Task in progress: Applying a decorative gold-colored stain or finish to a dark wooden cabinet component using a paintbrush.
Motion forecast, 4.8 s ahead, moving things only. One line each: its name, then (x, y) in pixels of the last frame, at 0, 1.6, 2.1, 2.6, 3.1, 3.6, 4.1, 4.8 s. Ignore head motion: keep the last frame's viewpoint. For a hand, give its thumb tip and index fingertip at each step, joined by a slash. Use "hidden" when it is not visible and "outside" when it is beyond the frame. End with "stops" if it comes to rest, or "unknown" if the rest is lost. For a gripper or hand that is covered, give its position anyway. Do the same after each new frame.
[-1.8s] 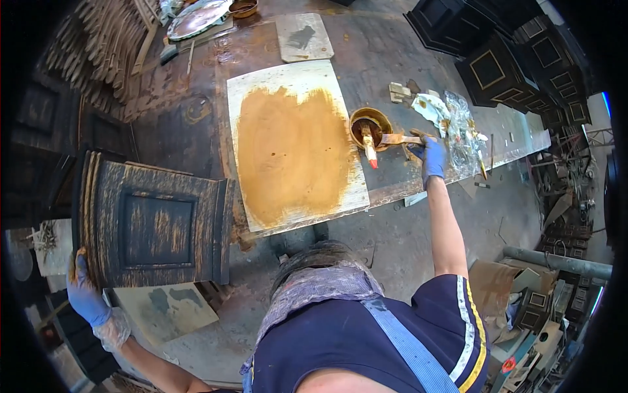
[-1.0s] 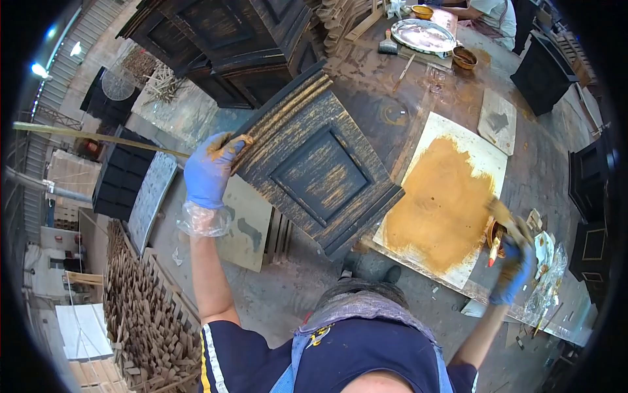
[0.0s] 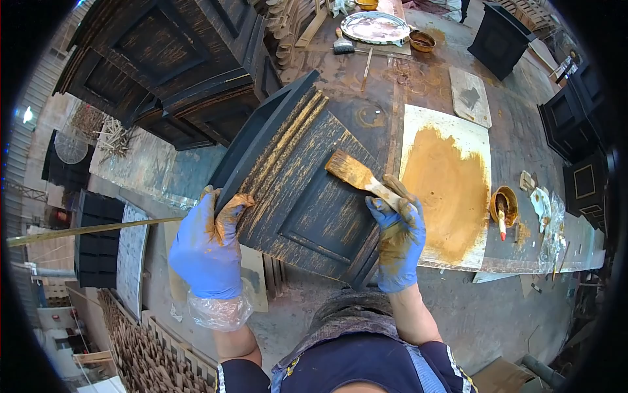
black wooden cabinet box with gold streaks: (302, 189) (302, 195) (304, 195) (281, 197) (274, 194) (278, 192) (276, 187) (285, 179)
flat wooden-handled paintbrush: (371, 184) (337, 227) (348, 239) (351, 249) (313, 241) (338, 234) (343, 208) (366, 181)
left hand: (232, 204)/(212, 192) (234, 201)/(214, 187) (235, 204)/(217, 186) (244, 206)/(223, 188) (249, 204)/(226, 189) (249, 206)/(227, 189) (244, 206)/(222, 192) (244, 205)/(221, 192)
right hand: (412, 200)/(400, 186) (391, 238)/(379, 221) (394, 251)/(389, 234) (403, 282)/(418, 232) (336, 303)/(349, 246) (360, 280)/(379, 235) (373, 239)/(401, 211) (393, 188)/(424, 183)

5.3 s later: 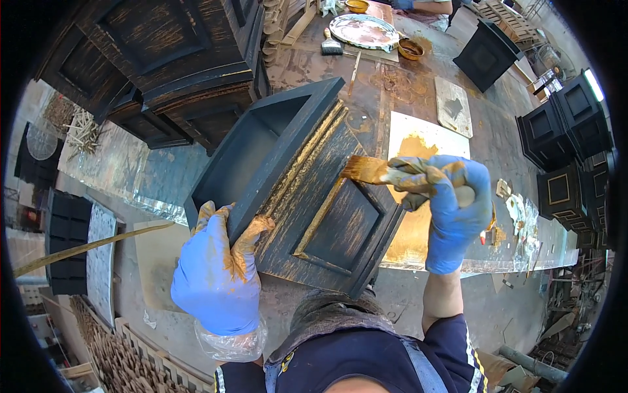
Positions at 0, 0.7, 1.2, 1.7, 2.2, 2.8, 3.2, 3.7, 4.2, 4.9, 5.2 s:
black wooden cabinet box with gold streaks: (304, 195) (337, 203) (313, 213) (311, 243) (302, 230) (293, 234) (271, 232) (266, 232) (264, 235) (265, 246) (266, 246)
flat wooden-handled paintbrush: (394, 175) (436, 214) (409, 214) (429, 164) (435, 177) (441, 191) (431, 197) (422, 198) (298, 217) (266, 230) (258, 232)
left hand: (253, 223)/(222, 209) (246, 227)/(213, 209) (260, 251)/(234, 238) (222, 286)/(203, 278) (237, 285)/(213, 283) (201, 276)/(187, 270) (184, 248)/(181, 245) (165, 253)/(163, 236) (197, 248)/(198, 238) (210, 271)/(204, 256) (210, 271)/(205, 257)
right hand: (424, 170)/(444, 172) (459, 212)/(447, 217) (415, 218)/(408, 208) (456, 151)/(449, 156) (307, 176)/(328, 146) (424, 160)/(438, 161) (477, 184)/(464, 186) (460, 199)/(447, 190) (341, 209)/(345, 190) (273, 228)/(286, 203) (267, 229)/(282, 206)

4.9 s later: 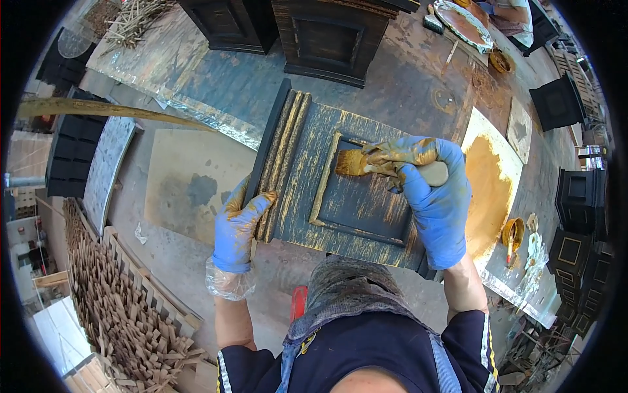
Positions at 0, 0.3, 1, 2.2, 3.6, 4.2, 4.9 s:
black wooden cabinet box with gold streaks: (343, 185) (343, 185) (342, 185) (332, 198) (368, 232) (368, 233) (362, 233)
flat wooden-handled paintbrush: (383, 166) (378, 164) (393, 164) (487, 191) (342, 318) (331, 321) (320, 321)
left hand: (270, 195)/(261, 176) (268, 196)/(262, 177) (267, 199)/(262, 178) (336, 275)/(323, 258) (358, 325)/(372, 318) (356, 322)/(370, 316) (351, 324)/(363, 319)
right hand: (395, 166)/(418, 145) (394, 165)/(419, 146) (420, 170)/(443, 159) (527, 203)/(518, 184) (345, 361)/(328, 339) (331, 362)/(321, 343) (323, 359)/(311, 339)

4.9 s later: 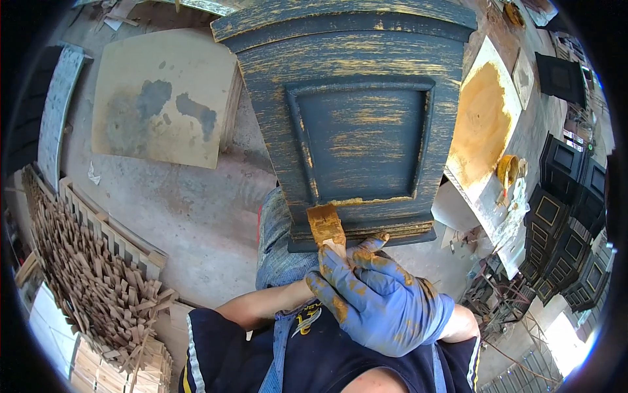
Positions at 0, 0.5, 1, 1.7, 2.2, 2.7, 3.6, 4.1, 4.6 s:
black wooden cabinet box with gold streaks: (355, 133) (348, 131) (341, 129) (331, 131) (330, 126) (329, 116) (479, 89) (468, 65) (422, 49)
flat wooden-handled paintbrush: (333, 246) (350, 248) (380, 234) (395, 235) (412, 231) (545, 130) (493, 110) (526, 196) (517, 178)
left hand: (350, 246)/(364, 239) (359, 243)/(372, 237) (362, 241)/(375, 237) (362, 236)/(375, 234) (364, 235)/(376, 234) (362, 224)/(364, 213) (425, 37)/(416, 58) unknown
right hand: (342, 306)/(322, 278) (363, 309)/(342, 281) (382, 301)/(368, 271) (390, 297)/(382, 266) (405, 295)/(396, 261) (577, 178)/(566, 134) (503, 140)/(498, 114) (532, 213)/(533, 205) (519, 183)/(520, 181)

